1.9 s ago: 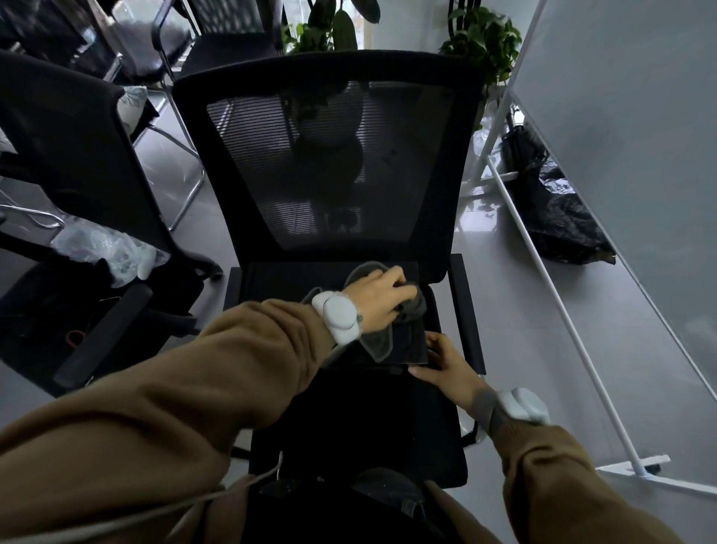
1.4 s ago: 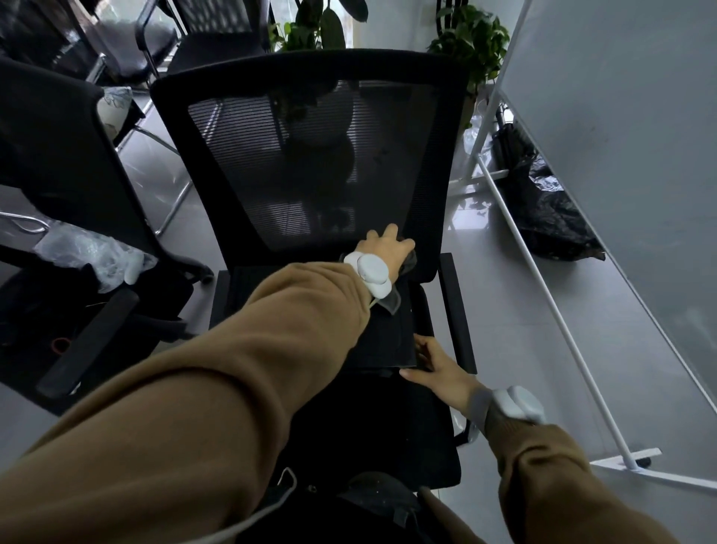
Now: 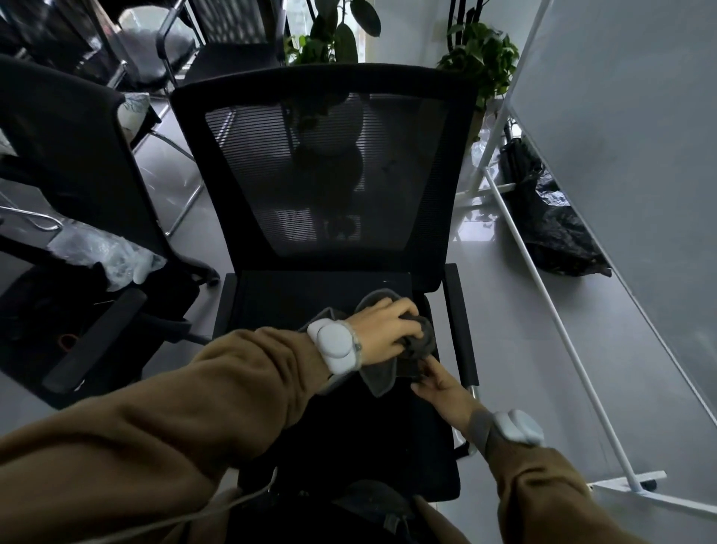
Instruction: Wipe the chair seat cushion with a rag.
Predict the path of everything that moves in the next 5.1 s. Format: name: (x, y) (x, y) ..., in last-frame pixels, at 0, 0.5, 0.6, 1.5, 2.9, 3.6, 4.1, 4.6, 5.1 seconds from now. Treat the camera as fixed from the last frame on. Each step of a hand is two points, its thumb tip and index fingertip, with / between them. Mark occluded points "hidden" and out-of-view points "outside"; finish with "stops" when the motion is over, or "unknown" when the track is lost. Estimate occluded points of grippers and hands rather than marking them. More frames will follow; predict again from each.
dark gray rag: (392, 340) (397, 277) (398, 280) (388, 303) (336, 306) (361, 298) (254, 307) (301, 310) (384, 309)
left hand: (399, 344)/(416, 332) (393, 268)/(400, 256) (394, 270)/(400, 258) (414, 313)/(417, 285) (342, 306)/(353, 276) (364, 298)/(379, 275) (252, 301)/(254, 280) (303, 307)/(308, 279) (384, 314)/(400, 284)
right hand: (411, 388)/(410, 347) (405, 387)/(407, 342) (403, 388)/(407, 343) (394, 377)/(400, 348) stops

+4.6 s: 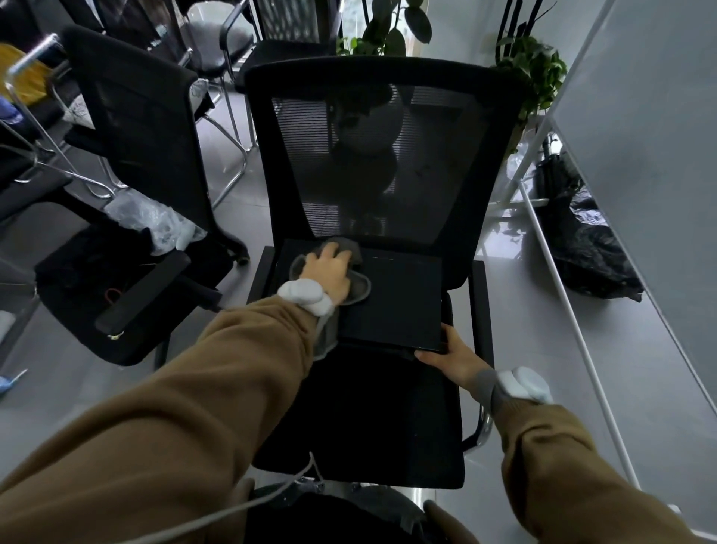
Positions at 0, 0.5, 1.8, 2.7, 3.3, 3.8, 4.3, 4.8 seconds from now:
dark gray rag: (336, 280) (413, 289) (387, 303) (300, 293) (338, 313) (419, 333) (320, 316) (288, 327)
left hand: (339, 277)/(345, 253) (413, 292)/(430, 268) (392, 304)/(402, 276) (302, 292)/(313, 268) (343, 317)/(352, 289) (421, 339)/(441, 316) (324, 320)/(337, 294) (290, 330)/(299, 300)
right hand: (413, 353)/(433, 323) (412, 352)/(430, 322) (418, 357)/(432, 324) (417, 357)/(430, 321) (426, 369)/(432, 321) (437, 376)/(437, 333) (428, 376)/(430, 325) (430, 372)/(432, 341)

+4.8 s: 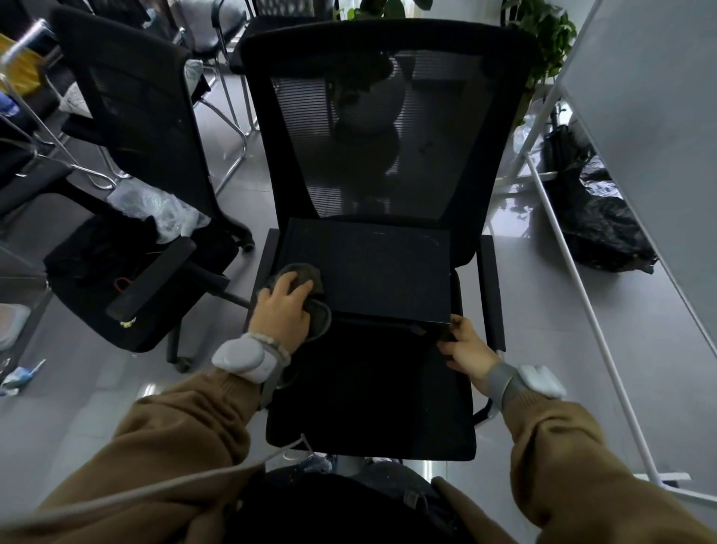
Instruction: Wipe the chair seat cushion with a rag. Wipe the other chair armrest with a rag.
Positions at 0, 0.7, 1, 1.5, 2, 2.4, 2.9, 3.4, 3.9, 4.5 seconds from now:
dark gray rag: (297, 305) (429, 323) (417, 327) (301, 315) (214, 324) (195, 289) (177, 252) (208, 246) (229, 259) (252, 274)
left hand: (299, 308)/(307, 278) (424, 334)/(448, 315) (413, 336)/(438, 318) (300, 321)/(320, 295) (209, 318)/(218, 288) (191, 277)/(146, 220) (177, 227)/(159, 218) (178, 229)/(192, 243) (204, 250)/(211, 264) (234, 278)/(226, 295)
right hand: (440, 346)/(441, 315) (444, 351)/(442, 321) (447, 356)/(440, 321) (453, 325)/(450, 304) (415, 256)/(412, 234) (245, 230)/(245, 217) (151, 282)/(158, 240) (214, 252)/(219, 229) (248, 251)/(248, 245) (259, 239)/(249, 241)

